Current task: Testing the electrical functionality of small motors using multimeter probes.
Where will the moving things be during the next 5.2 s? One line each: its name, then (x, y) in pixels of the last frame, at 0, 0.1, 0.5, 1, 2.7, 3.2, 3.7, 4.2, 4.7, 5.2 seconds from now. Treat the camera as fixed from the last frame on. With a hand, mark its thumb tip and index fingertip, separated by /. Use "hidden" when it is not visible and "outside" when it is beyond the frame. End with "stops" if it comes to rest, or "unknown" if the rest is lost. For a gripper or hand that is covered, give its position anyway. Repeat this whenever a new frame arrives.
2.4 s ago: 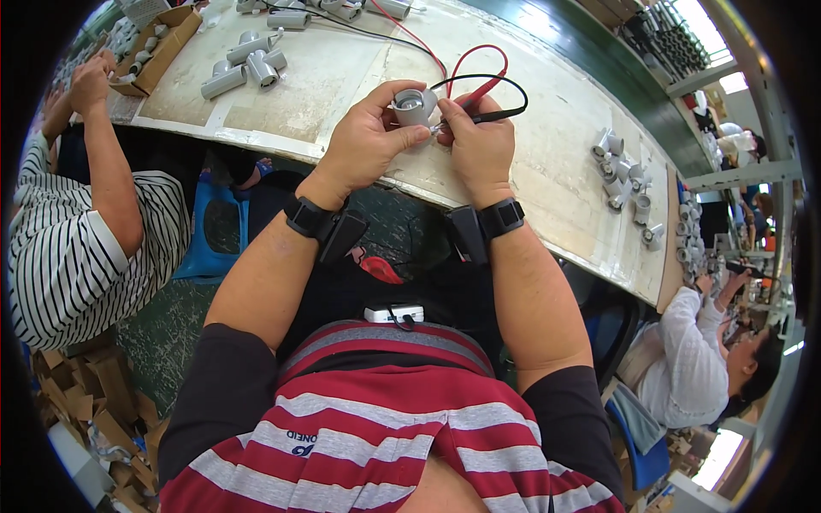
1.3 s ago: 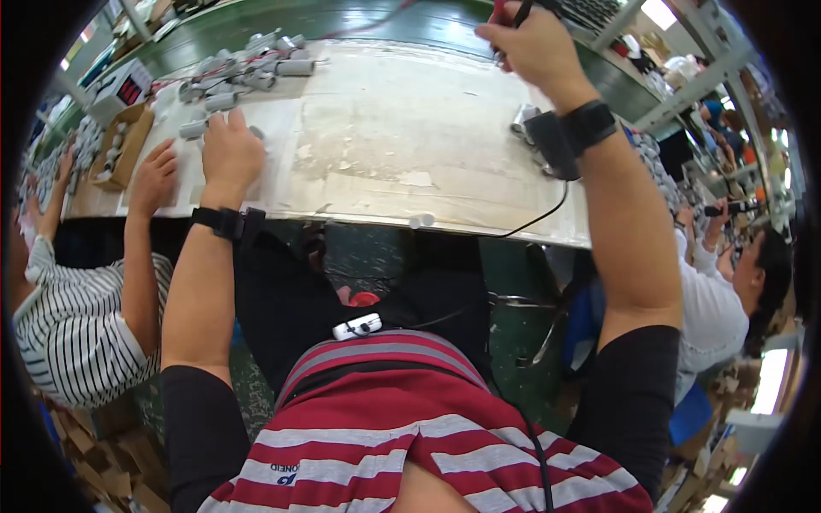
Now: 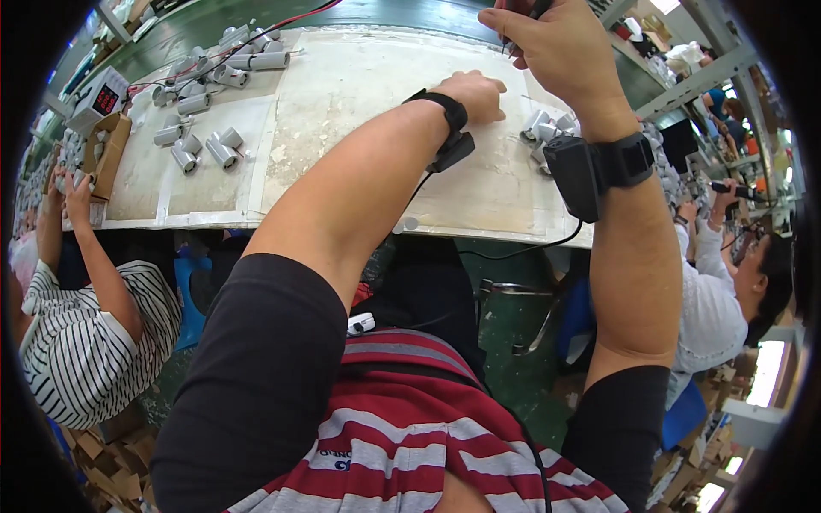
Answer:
red and black test probes: (520, 15) (523, 21) (496, 51) (367, 136) (353, 142) (353, 140) (350, 135) (341, 138) (450, 75) (501, 45)
gray cylindrical motor unit: hidden hidden (386, 98) (291, 170) (295, 170) (293, 170) (291, 162) (291, 146) (251, 133) (251, 133)
left hand: (495, 109)/(499, 87) (490, 110)/(491, 91) (385, 118)/(394, 99) (302, 178)/(296, 139) (312, 191)/(304, 147) (311, 189)/(304, 146) (313, 180)/(299, 140) (304, 154)/(287, 124) (339, 125)/(348, 97) (506, 127)/(513, 115)
right hand: (487, 9)/(501, 18) (489, 16)/(503, 25) (455, 54)/(460, 61) (339, 133)/(343, 139) (325, 145)/(334, 151) (325, 147)/(332, 151) (323, 144)/(330, 151) (316, 143)/(325, 149) (425, 86)/(443, 89) (489, 51)/(499, 51)

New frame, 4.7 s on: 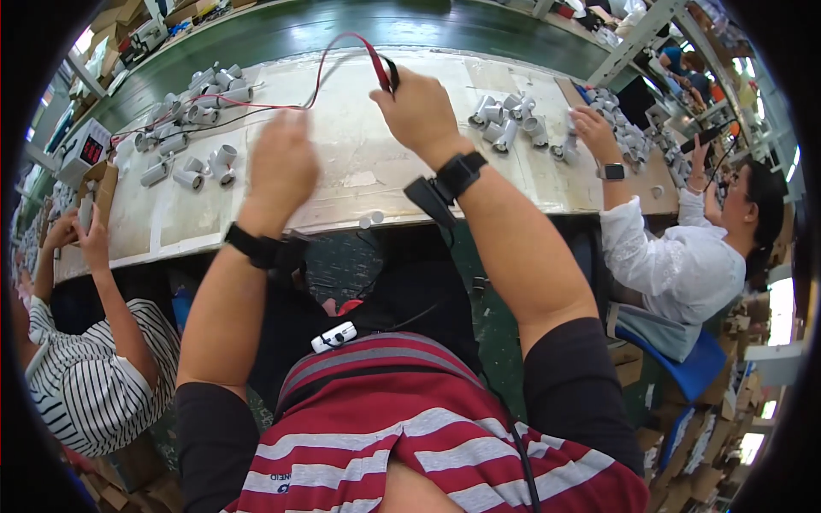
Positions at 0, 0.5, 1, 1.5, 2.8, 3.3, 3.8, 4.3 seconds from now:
red and black test probes: (387, 80) (425, 42) (426, 20) (421, 31) (336, 148) (334, 156) stops
gray cylindrical motor unit: hidden hidden hidden (451, 126) (274, 176) (268, 181) (261, 186) (251, 192)
left hand: (298, 143)/(303, 117) (452, 118)/(458, 106) (521, 109)/(527, 94) (437, 128)/(461, 110) (300, 174)/(287, 169) (300, 173)/(289, 173) (299, 177)/(285, 171) (303, 180)/(285, 166)
right hand: (366, 94)/(384, 94) (414, 50)/(425, 49) (419, 25)/(430, 28) (393, 42)/(406, 37) (312, 148)/(317, 154) (309, 162)/(315, 166) stops

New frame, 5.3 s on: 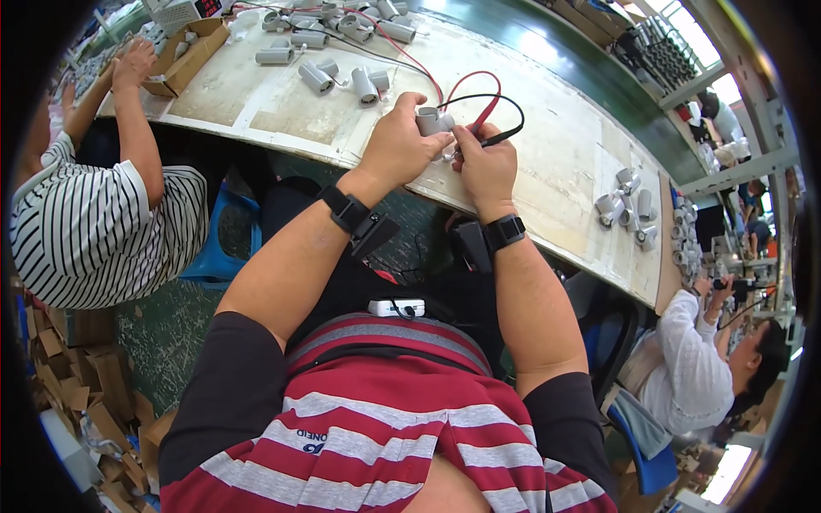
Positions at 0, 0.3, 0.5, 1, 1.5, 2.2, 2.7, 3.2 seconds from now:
red and black test probes: (481, 132) (557, 105) (617, 76) (619, 96) (620, 114) (475, 136) stops
gray cylindrical motor unit: (434, 122) (414, 112) (356, 92) (398, 85) hidden hidden hidden hidden
gray cylindrical motor unit: hidden hidden hidden (609, 212) (555, 199) (426, 178) stops
left hand: (446, 133)/(426, 106) (408, 101)/(403, 82) (347, 86)/(346, 76) (583, 224)/(601, 203) (541, 202)/(565, 182) (399, 190)/(445, 167) stops
right hand: (460, 127)/(461, 136) (533, 95)/(531, 105) (591, 77)/(594, 88) (621, 60)/(633, 65) (601, 108)/(605, 119) (453, 130)/(452, 137) (451, 137)/(454, 143) (453, 134)/(456, 142)

